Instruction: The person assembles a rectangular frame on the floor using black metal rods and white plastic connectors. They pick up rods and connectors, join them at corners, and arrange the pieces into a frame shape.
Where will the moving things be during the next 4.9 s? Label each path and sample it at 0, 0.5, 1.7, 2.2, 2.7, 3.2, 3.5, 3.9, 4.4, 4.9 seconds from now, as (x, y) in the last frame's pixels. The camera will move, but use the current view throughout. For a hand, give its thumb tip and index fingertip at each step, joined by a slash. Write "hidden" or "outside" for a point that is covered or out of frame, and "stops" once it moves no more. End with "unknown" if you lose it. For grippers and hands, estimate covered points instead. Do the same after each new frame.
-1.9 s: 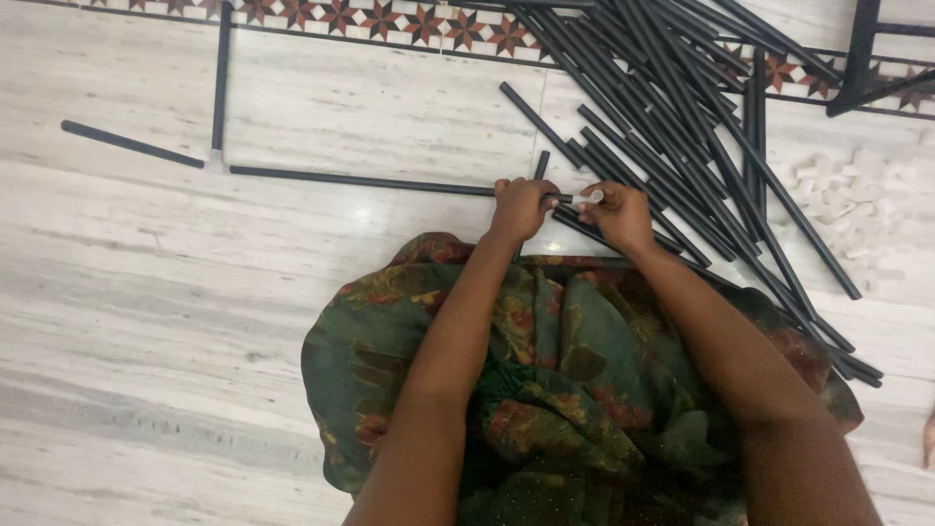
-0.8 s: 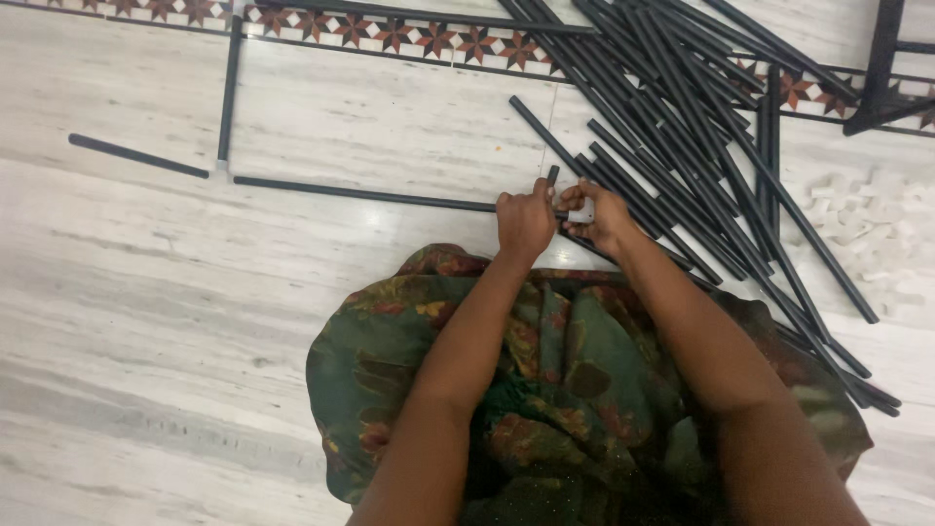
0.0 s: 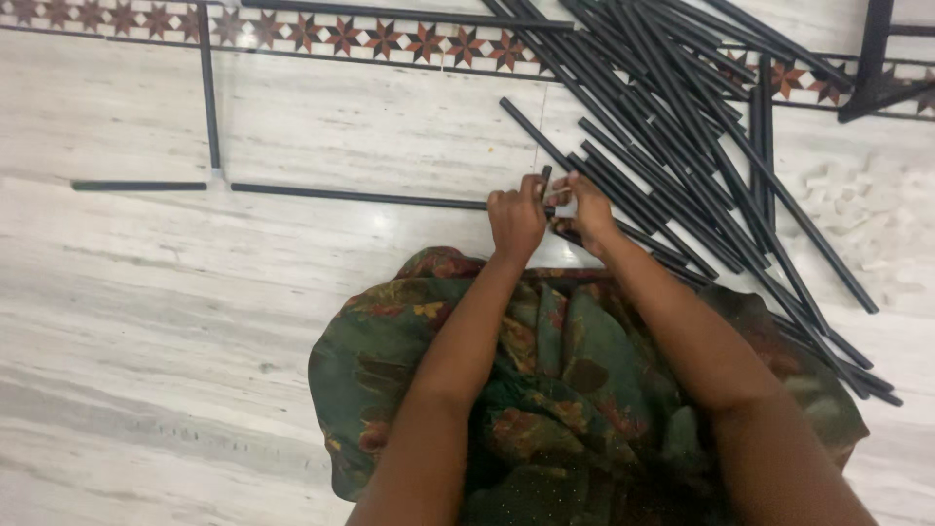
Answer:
black rod frame with white corner connector: (383, 199) (381, 215) (489, 284) (489, 284) (489, 284) (481, 264) (485, 272) (488, 274) (483, 286) (460, 280)
long black rod with connector and short leg: (406, 15) (406, 15) (406, 15) (400, 35) (430, 91) (467, 83) (469, 98) (475, 103) (493, 113) (464, 115)
white plastic connector: (564, 206) (554, 231) hidden hidden (648, 298) (662, 294) (658, 303) (674, 302) hidden hidden
left hand: (537, 190)/(540, 186) (548, 215)/(546, 203) (507, 232)/(493, 206) (503, 234)/(494, 203) (484, 209)/(470, 187) (349, 146)/(304, 125) (321, 146)/(298, 139) (324, 148)/(316, 139) (324, 146)/(317, 131) (323, 139)/(318, 124)
right hand: (576, 177)/(557, 194) (557, 232)/(564, 218) (604, 207)/(603, 193) (502, 64)/(498, 22) (579, 125)/(578, 109) (604, 130)/(608, 110) (605, 138)/(614, 120) (611, 141)/(624, 136) (619, 155)/(632, 143) (466, 96)/(468, 65)

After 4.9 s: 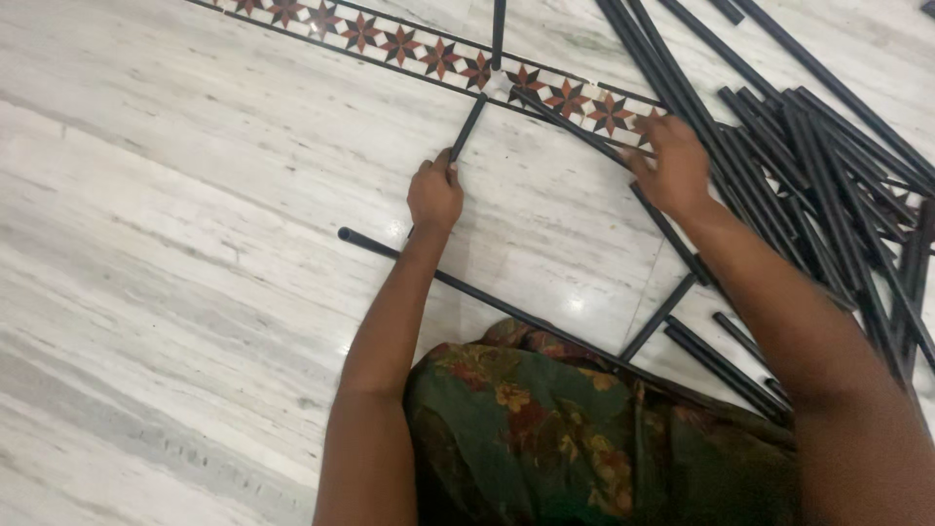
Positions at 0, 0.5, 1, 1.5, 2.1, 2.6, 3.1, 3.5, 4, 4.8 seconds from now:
black rod frame with white corner connector: (570, 339) (546, 335) (523, 326) (522, 324) (532, 329) (530, 329) (529, 334) (595, 322) (600, 324) (553, 300)
long black rod with connector and short leg: (657, 183) (669, 199) (679, 185) (679, 198) (679, 161) (673, 194) (675, 191) (672, 140) (651, 166) (651, 166)
white plastic connector: hidden hidden hidden hidden hidden hidden hidden (838, 374) (815, 366) (777, 367)
left hand: (451, 165)/(448, 149) (453, 167)/(452, 154) (459, 173)/(458, 160) (460, 173)/(459, 163) (471, 172)/(476, 166) (470, 184)/(461, 168) (470, 185)/(466, 168) (428, 184)/(423, 151) (508, 198)/(492, 154) (628, 322)/(642, 302)
right hand: (623, 153)/(635, 122) (556, 127)/(553, 105) (557, 125)/(559, 114) (551, 118)/(562, 127) (545, 96)/(554, 92) (541, 119)/(565, 120) (540, 130)/(558, 125) (500, 127)/(505, 89) (843, 266)/(851, 247) (764, 349)/(768, 329)

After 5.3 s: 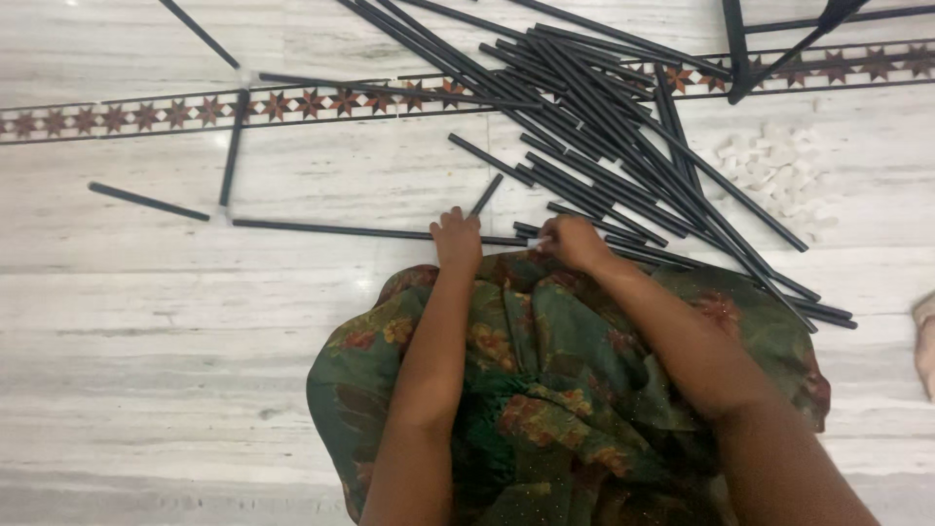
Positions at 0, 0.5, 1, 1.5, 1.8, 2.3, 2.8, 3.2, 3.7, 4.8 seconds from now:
black rod frame with white corner connector: (380, 232) (363, 225) (376, 235) (376, 235) (376, 235) (376, 235) (360, 234) stops
long black rod with connector and short leg: (402, 91) (402, 91) (402, 91) (402, 91) (402, 91) (402, 91) (404, 65) (405, 60) (407, 56) (398, 66)
white plastic connector: (536, 243) (523, 258) (523, 258) (523, 258) (523, 258) (523, 258) (517, 272) stops
white plastic connector: hidden hidden hidden (552, 189) (532, 203) (564, 148) (570, 126) (570, 130) (578, 138) (564, 142)
left hand: (470, 235)/(472, 227) (463, 246)/(463, 234) (529, 229)/(520, 206) (550, 205)/(547, 196) (536, 218)/(526, 208) (516, 128)/(512, 100) (512, 132)/(509, 119) (520, 129)/(521, 115) (524, 125)/(524, 110) (519, 130)/(520, 119)
right hand: (539, 249)/(543, 236) (732, 155)/(738, 133) (724, 159)/(730, 150) (557, 211)/(573, 155) (538, 208)/(537, 192) (573, 151)/(573, 145) (581, 120)/(580, 118) (583, 117)/(580, 118) (588, 136)/(581, 131) (563, 137)/(568, 131)

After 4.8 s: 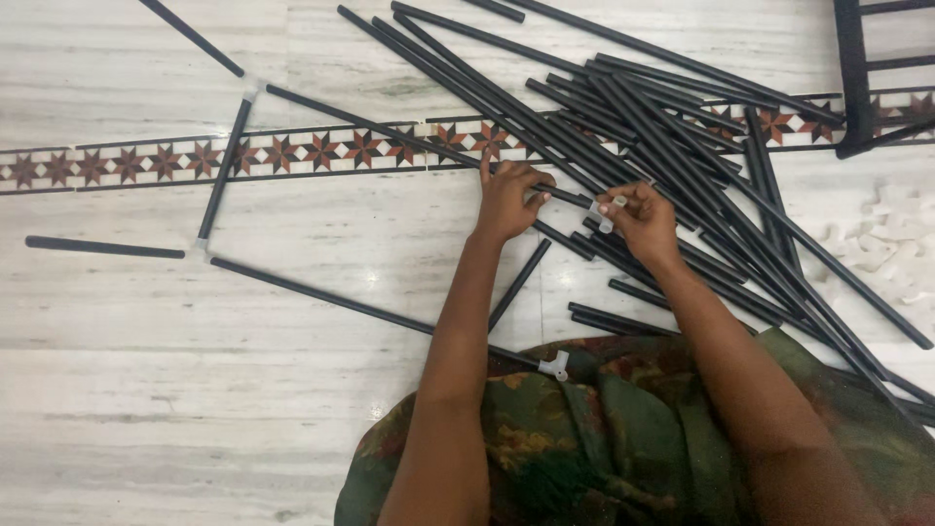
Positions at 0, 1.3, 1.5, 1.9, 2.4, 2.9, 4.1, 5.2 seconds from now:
black rod frame with white corner connector: (373, 313) (365, 308) (353, 312) (345, 307) (359, 295) (353, 279) stops
long black rod with connector and short leg: (427, 145) (413, 142) (397, 144) (384, 134) (402, 145) (416, 143) (402, 140) (382, 142)
white plastic connector: (555, 365) (546, 359) (537, 358) (528, 352) (521, 333) (524, 318) (536, 279) (531, 288)
white plastic connector: (603, 213) (585, 206) (571, 203) (560, 186) (553, 190) (553, 180) (542, 164) (536, 164)
short black metal rod: (552, 234) (552, 234) (552, 234) (570, 222) (608, 195) (621, 293) (576, 276) (550, 269)
left hand: (552, 196)/(554, 185) (548, 192)/(547, 184) (535, 191)/(534, 183) (513, 177)/(521, 166) (485, 205)/(479, 186) (515, 328)/(519, 311) (538, 283)/(537, 267) (529, 286)/(531, 271)
right hand: (602, 205)/(606, 197) (570, 216)/(581, 193) (562, 240)/(584, 222) (594, 246)/(593, 231) (614, 219)/(609, 191) (592, 299)/(591, 289) (560, 279)/(563, 266) (579, 280)/(583, 260)

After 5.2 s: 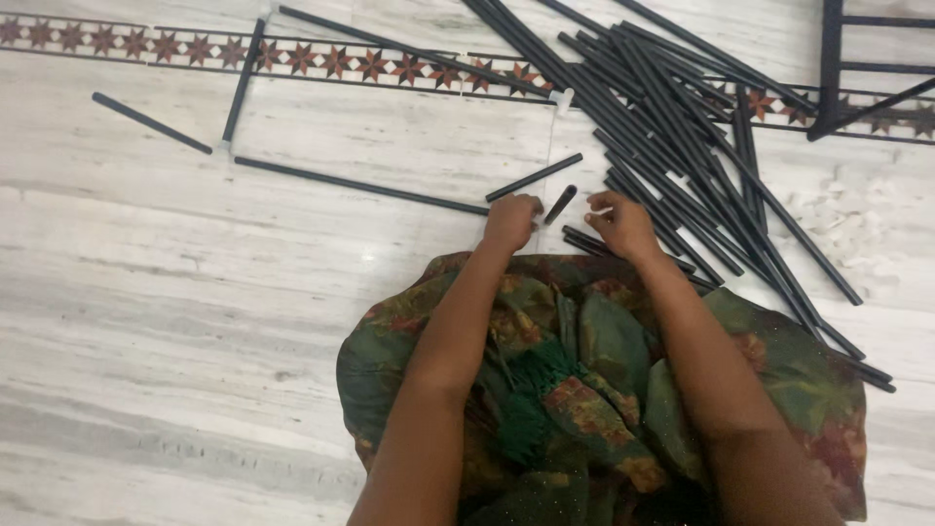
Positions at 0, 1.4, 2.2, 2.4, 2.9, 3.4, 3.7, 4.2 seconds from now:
short black metal rod: (560, 205) (547, 232) stops
short black metal rod: hidden hidden (646, 177) (639, 177) (695, 141) (685, 176) hidden hidden
left hand: (536, 226)/(539, 211) (510, 201)/(504, 193) (498, 191)/(498, 178) (499, 191)/(497, 178) (500, 191)/(496, 177) (501, 191)/(497, 174) (504, 192)/(495, 159) (507, 190)/(496, 160)
right hand: (586, 220)/(592, 203) (559, 207)/(556, 173) (659, 195)/(668, 178) (651, 203)/(669, 182) (689, 144)/(699, 136) (672, 189)/(684, 177) (646, 202)/(652, 189) (632, 220)/(651, 203)

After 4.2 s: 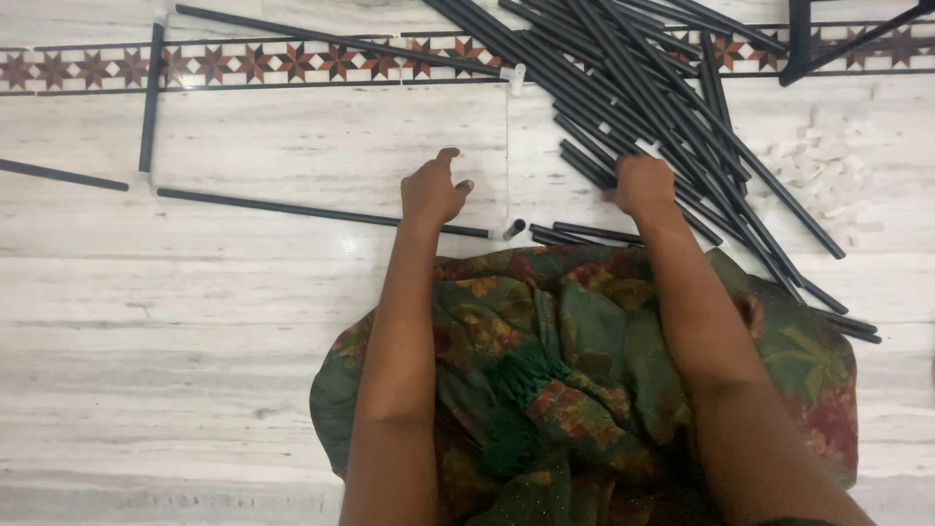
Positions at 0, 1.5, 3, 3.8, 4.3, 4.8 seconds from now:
long black metal rod: hidden hidden (617, 91) (617, 91) (602, 104) (578, 204)
left hand: (469, 185)/(453, 154) (454, 188)/(434, 159) (438, 225)/(418, 199) (439, 230)/(420, 206) (450, 240)/(439, 218) (491, 266)/(495, 222)
right hand: (603, 199)/(620, 179) (576, 216)/(581, 182) (703, 159)/(718, 155) (679, 151)/(680, 145) (623, 174)/(637, 154) (585, 261)/(585, 228)

